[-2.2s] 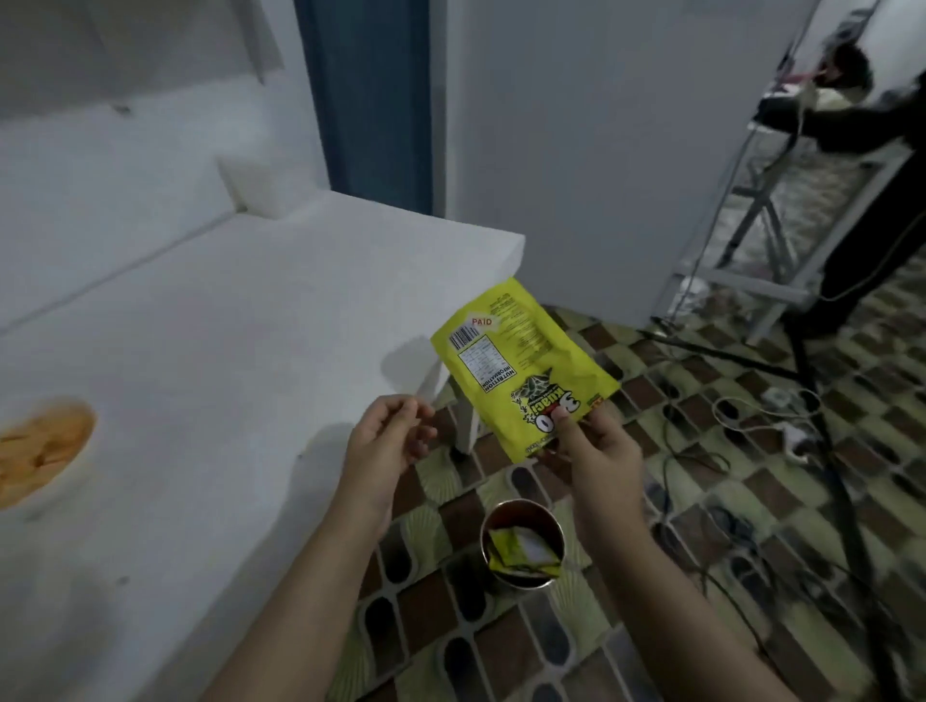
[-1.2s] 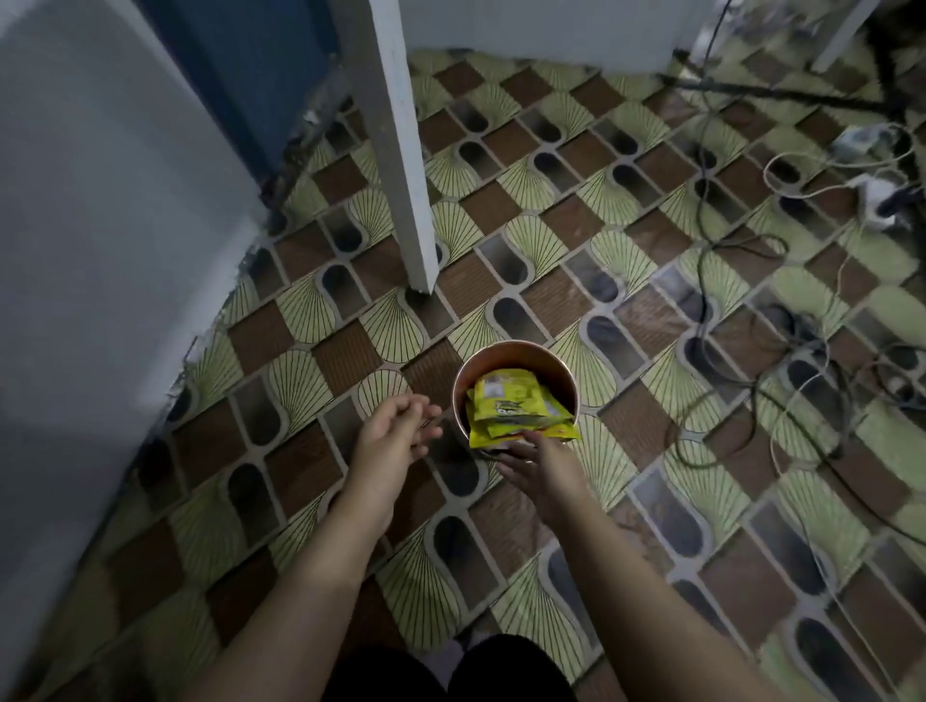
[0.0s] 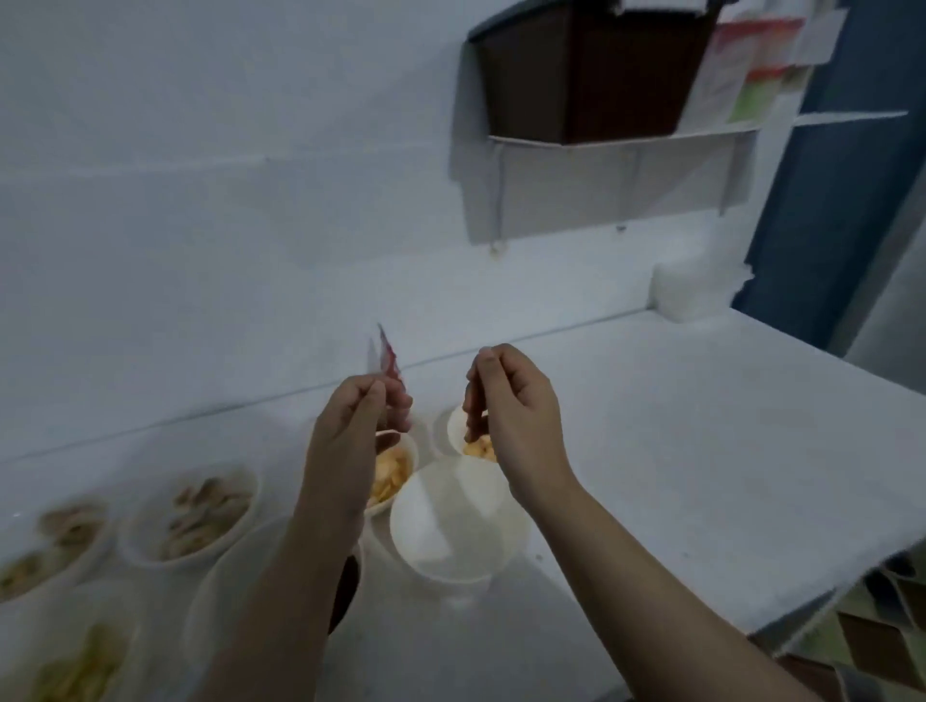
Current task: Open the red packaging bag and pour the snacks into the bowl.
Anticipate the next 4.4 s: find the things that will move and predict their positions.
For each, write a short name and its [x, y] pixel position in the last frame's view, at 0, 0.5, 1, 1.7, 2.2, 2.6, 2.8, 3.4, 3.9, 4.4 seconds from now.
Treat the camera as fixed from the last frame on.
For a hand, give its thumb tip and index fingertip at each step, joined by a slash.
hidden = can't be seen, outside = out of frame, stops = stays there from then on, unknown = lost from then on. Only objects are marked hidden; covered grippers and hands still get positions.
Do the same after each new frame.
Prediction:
red foil snack bag: [389, 362] [361, 382] [370, 364] [571, 337] [702, 447] [711, 455] [714, 456] [713, 458] [715, 458] [703, 450]
left hand: [374, 389]/[402, 395] [247, 356]/[264, 357] [255, 351]/[270, 355] [531, 344]/[548, 358] [683, 422]/[696, 442] [694, 409]/[700, 438] [693, 412]/[699, 436] [688, 420]/[697, 442] [683, 431]/[701, 449] [676, 420]/[670, 441]
right hand: [489, 356]/[475, 391] [359, 325]/[370, 326] [393, 336]/[393, 354] [596, 305]/[587, 338] [702, 420]/[703, 451] [707, 418]/[710, 454] [705, 418]/[719, 452] [705, 441]/[721, 462] [708, 445]/[721, 461] [705, 426]/[717, 449]

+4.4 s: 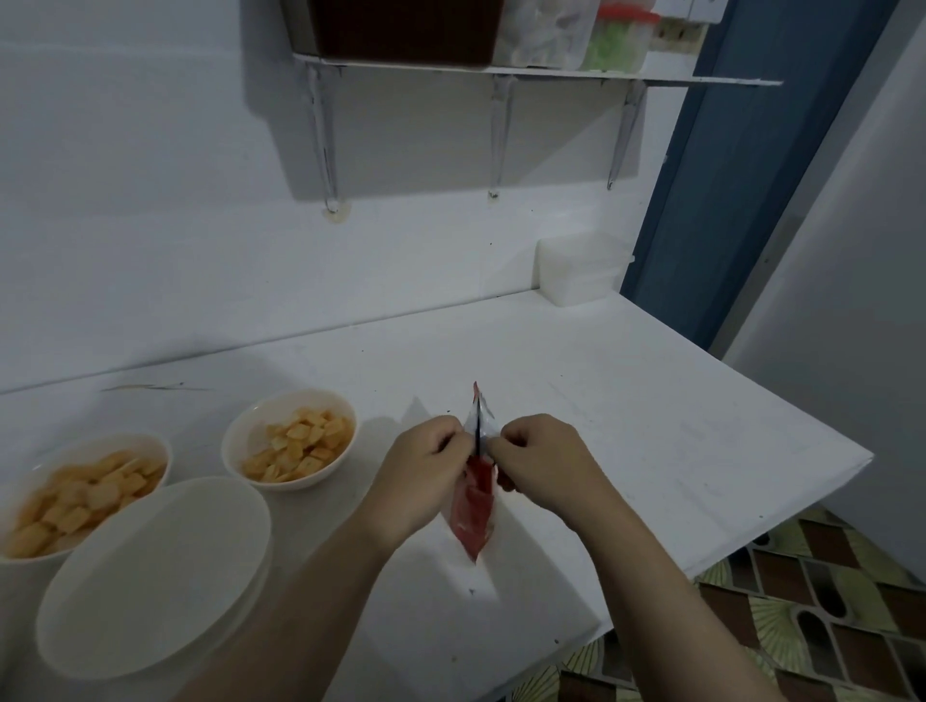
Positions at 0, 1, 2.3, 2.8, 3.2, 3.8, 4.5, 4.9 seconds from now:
red foil snack bag: [475, 481] [491, 439] [11, 449] outside outside [9, 503] [18, 497] [2, 500]
left hand: [462, 436]/[452, 462] [453, 395]/[447, 427] outside/[43, 404] outside outside outside outside outside
right hand: [495, 444]/[511, 470] [536, 395]/[535, 421] [19, 393]/[55, 449] [13, 438]/outside [33, 430]/[21, 430] [117, 490]/[105, 489] [130, 492]/[139, 488] [118, 490]/[117, 492]

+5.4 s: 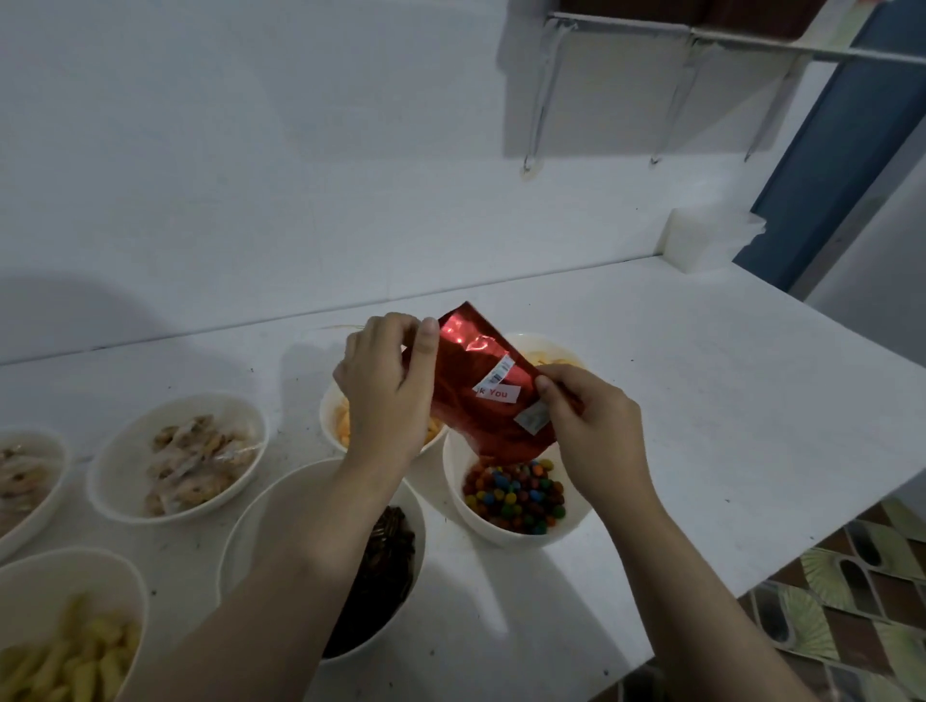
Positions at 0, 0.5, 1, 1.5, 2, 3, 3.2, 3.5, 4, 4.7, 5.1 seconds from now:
red foil snack bag: [489, 385] [518, 381] [527, 387] [541, 399] [559, 378] [501, 356] [512, 344] [672, 350] outside outside outside
left hand: [428, 321]/[429, 346] [505, 354]/[481, 333] [492, 338]/[493, 321] [506, 340]/[507, 339] [521, 380]/[524, 362] [442, 314]/[451, 305] [447, 314]/[452, 305] [582, 321]/[582, 311] [890, 485]/[896, 486] [775, 636]/[785, 638] [745, 660]/[752, 663]
right hand: [549, 377]/[526, 371] [597, 377]/[570, 355] [600, 355]/[580, 336] [588, 358]/[574, 359] [611, 331]/[595, 333] [534, 394]/[539, 374] [574, 397]/[560, 381] [699, 421]/[690, 399] outside outside outside

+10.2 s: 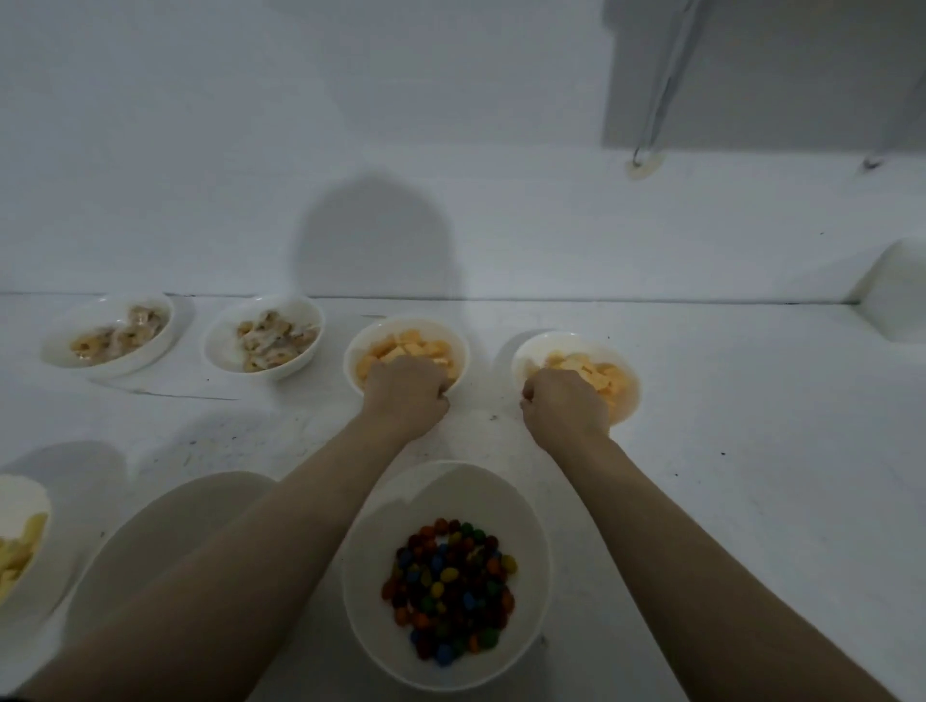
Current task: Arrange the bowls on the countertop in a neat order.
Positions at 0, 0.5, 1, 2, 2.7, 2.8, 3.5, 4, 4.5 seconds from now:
small white bowl of square orange crackers: [407, 358] [428, 337] stops
small white bowl of orange chips: [577, 376] [594, 348] stops
large white bowl of yellow stick snacks: [14, 543] [14, 543] [14, 543] [14, 543] [14, 543] outside [92, 441] [127, 416] [106, 418]
large white bowl of dark brown snacks: [176, 572] [176, 572] [176, 572] [316, 457] [300, 466] [295, 467] [327, 446] [302, 438] [284, 435]
large white bowl for colorful candies: [447, 576] [447, 576] [447, 576] [537, 463] stops
left hand: [437, 392]/[437, 400] [460, 359]/[470, 359] [358, 415]/[351, 406] [339, 501]/[346, 511] [117, 528]/[106, 499] [79, 549]/[48, 518] [82, 490]/[123, 456] [115, 466]/[155, 436] [83, 474]/[128, 447]
right hand: [537, 399]/[533, 399] [571, 374]/[561, 369] [451, 412]/[441, 418] [516, 530]/[484, 501] [267, 514]/[261, 510] [229, 512]/[225, 510] [237, 471]/[270, 443] [244, 467]/[251, 447] [227, 477]/[240, 450]

